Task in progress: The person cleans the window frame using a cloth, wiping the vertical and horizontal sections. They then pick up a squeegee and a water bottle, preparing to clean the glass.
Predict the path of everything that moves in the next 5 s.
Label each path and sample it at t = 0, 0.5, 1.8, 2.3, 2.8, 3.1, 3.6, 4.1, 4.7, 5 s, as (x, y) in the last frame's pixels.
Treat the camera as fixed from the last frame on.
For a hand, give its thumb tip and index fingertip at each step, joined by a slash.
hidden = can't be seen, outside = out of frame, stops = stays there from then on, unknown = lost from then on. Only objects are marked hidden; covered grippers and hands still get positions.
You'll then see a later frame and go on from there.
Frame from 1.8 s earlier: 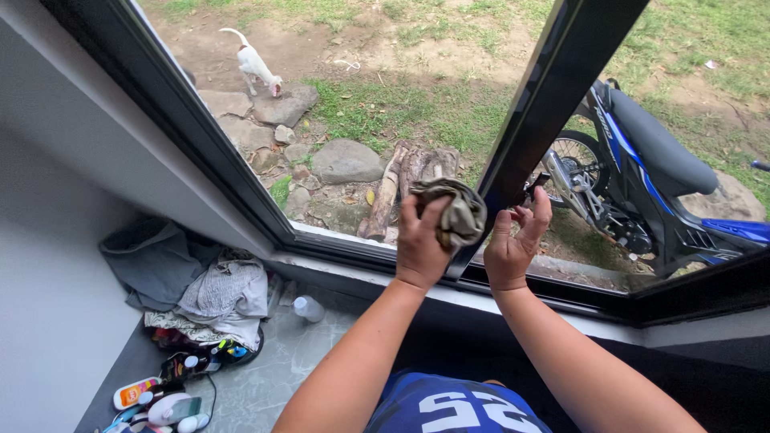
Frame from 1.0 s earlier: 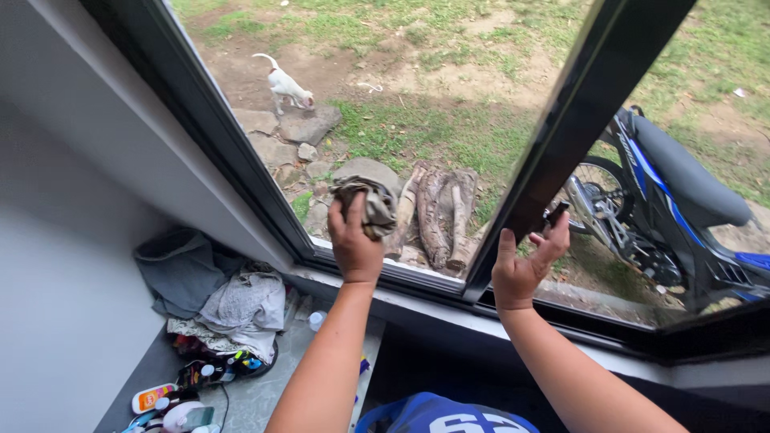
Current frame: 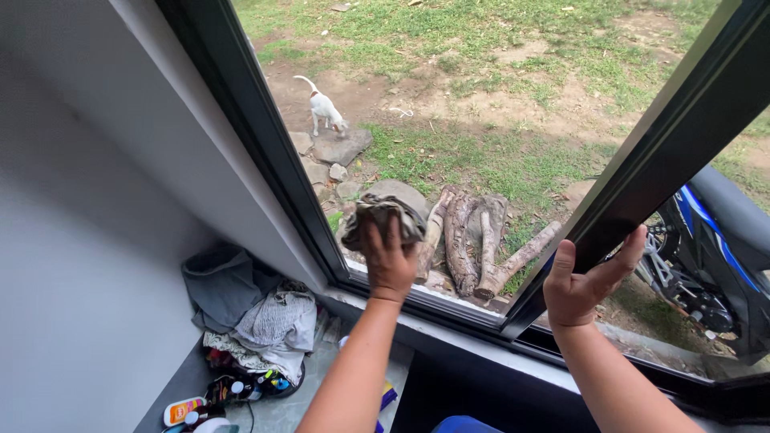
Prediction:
dirty beige cloth: (384, 220) (324, 198) (561, 260) (535, 333) (624, 302) (592, 285) (594, 270) (581, 278) (603, 239) (582, 285)
left hand: (416, 239)/(392, 212) (349, 202)/(312, 186) (588, 284)/(539, 232) (507, 297)/(529, 292) (527, 285)/(520, 260) (540, 266)/(536, 245) (541, 264)/(525, 250) (537, 269)/(516, 251) (541, 273)/(520, 253) (527, 268)/(515, 251)
right hand: (567, 242)/(643, 229) (578, 247)/(645, 233) (620, 280)/(608, 242) (553, 343)/(535, 304) (601, 309)/(622, 293) (579, 276)/(597, 260) (573, 271)/(583, 240) (563, 281)/(566, 251) (588, 258)/(592, 226) (567, 286)/(566, 261)

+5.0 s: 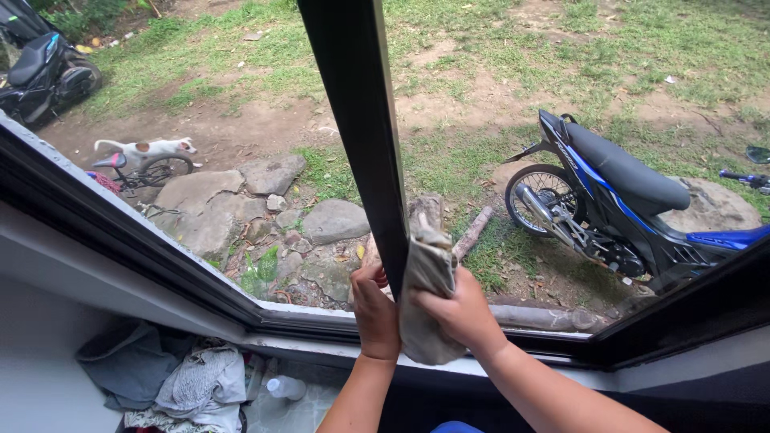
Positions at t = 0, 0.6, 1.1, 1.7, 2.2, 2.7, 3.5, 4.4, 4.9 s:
dirty beige cloth: (430, 289) (419, 246) (434, 275) (397, 236) (435, 292) (416, 293) (396, 305) (426, 292) (408, 245)
left hand: (397, 277)/(379, 263) (409, 280)/(378, 265) (410, 278)/(377, 264) (408, 278)/(378, 259) (407, 275)/(374, 262) (405, 277)/(376, 263) (397, 282)/(374, 267) (409, 287)/(383, 276) (408, 297)/(379, 278)
right hand: (414, 293)/(414, 267) (408, 260)/(414, 216) (428, 279)/(424, 252) (373, 259)/(411, 214) (437, 277)/(451, 244) (415, 257)/(424, 247) (393, 310)/(380, 290) (412, 275)/(405, 252) (419, 227)/(404, 184)

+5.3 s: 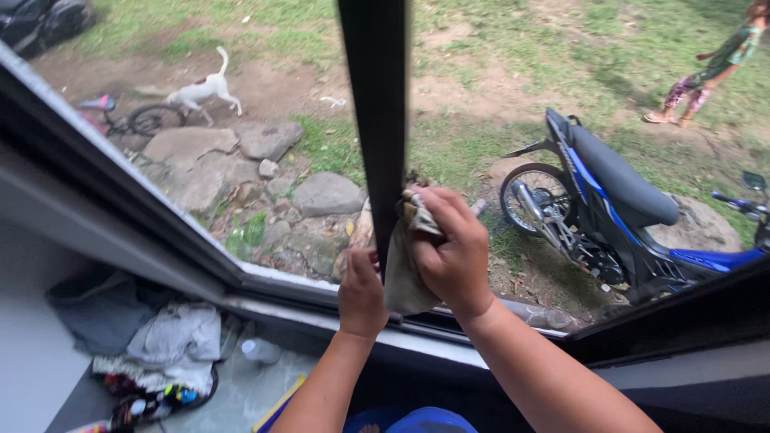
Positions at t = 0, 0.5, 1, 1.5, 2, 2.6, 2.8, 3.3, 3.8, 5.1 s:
dirty beige cloth: (410, 247) (330, 311) outside outside outside outside outside outside outside outside
left hand: (389, 271)/(376, 252) (303, 351)/(281, 325) outside outside outside outside outside outside outside outside
right hand: (423, 230)/(416, 191) (343, 288)/(333, 266) (201, 408)/(153, 399) outside outside outside outside outside outside outside

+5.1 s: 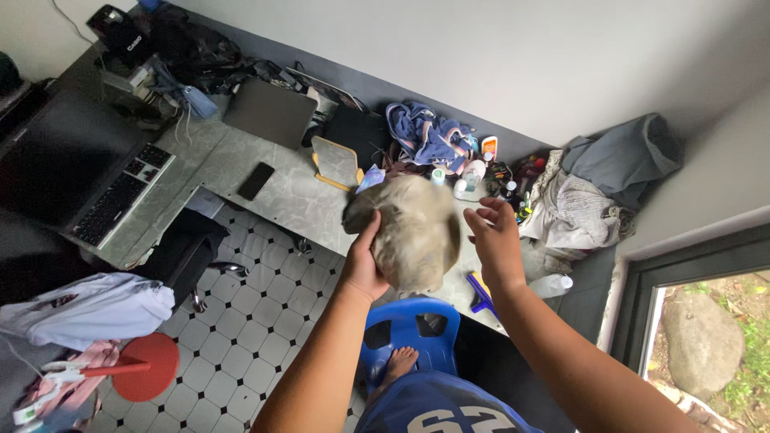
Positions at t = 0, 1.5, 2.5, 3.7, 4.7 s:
dirty beige cloth: (409, 232) (420, 246) (443, 239) (486, 269) (540, 280)
left hand: (377, 215)/(404, 212) (405, 234)/(413, 219) (435, 233)/(417, 210) (492, 263)/(491, 248) (548, 270)/(545, 261)
right hand: (469, 213)/(480, 204) (460, 213)/(461, 202) (447, 218)/(445, 205) (625, 313)/(618, 312) (584, 306)/(582, 306)

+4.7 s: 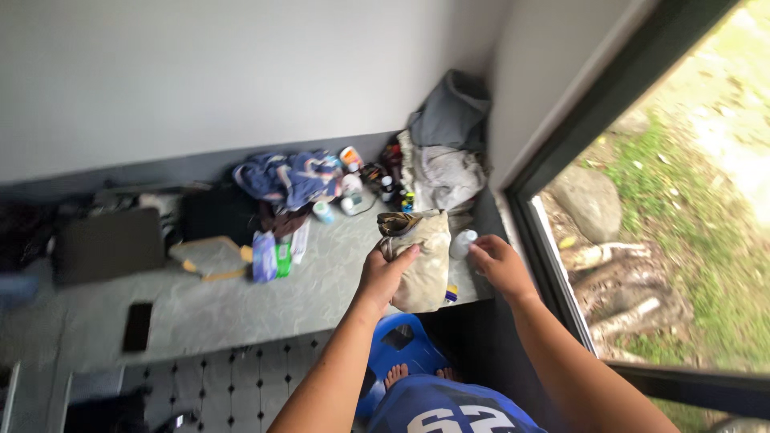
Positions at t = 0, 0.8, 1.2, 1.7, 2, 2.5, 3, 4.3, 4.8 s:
dirty beige cloth: (417, 259) (569, 271) (652, 310) outside outside outside outside outside outside
left hand: (416, 249)/(413, 239) (582, 265)/(576, 251) (669, 303)/(658, 286) outside outside outside/(755, 416) outside outside outside
right hand: (471, 248)/(471, 247) (670, 286)/(691, 276) (743, 376)/(767, 373) outside (736, 422)/outside outside outside outside outside

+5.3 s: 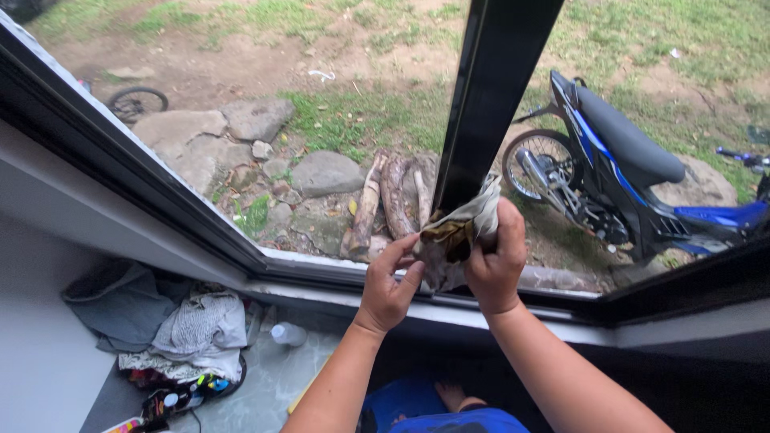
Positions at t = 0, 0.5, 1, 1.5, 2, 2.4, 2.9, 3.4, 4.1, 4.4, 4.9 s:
dirty beige cloth: (460, 235) (461, 306) (456, 332) (549, 409) outside outside outside outside outside outside outside
blue plastic chair: (403, 403) (403, 403) (403, 403) (403, 403) (403, 403) (403, 403) (403, 403) outside outside outside outside
left hand: (421, 263)/(420, 235) (376, 297)/(378, 273) (381, 352)/(382, 332) (491, 410)/(486, 387) outside/(515, 423) outside outside outside outside outside outside
right hand: (479, 233)/(493, 199) (463, 307)/(503, 273) (474, 360)/(484, 304) (549, 404)/(560, 375) (575, 424)/(581, 402) (568, 424)/(569, 406) outside outside outside outside outside

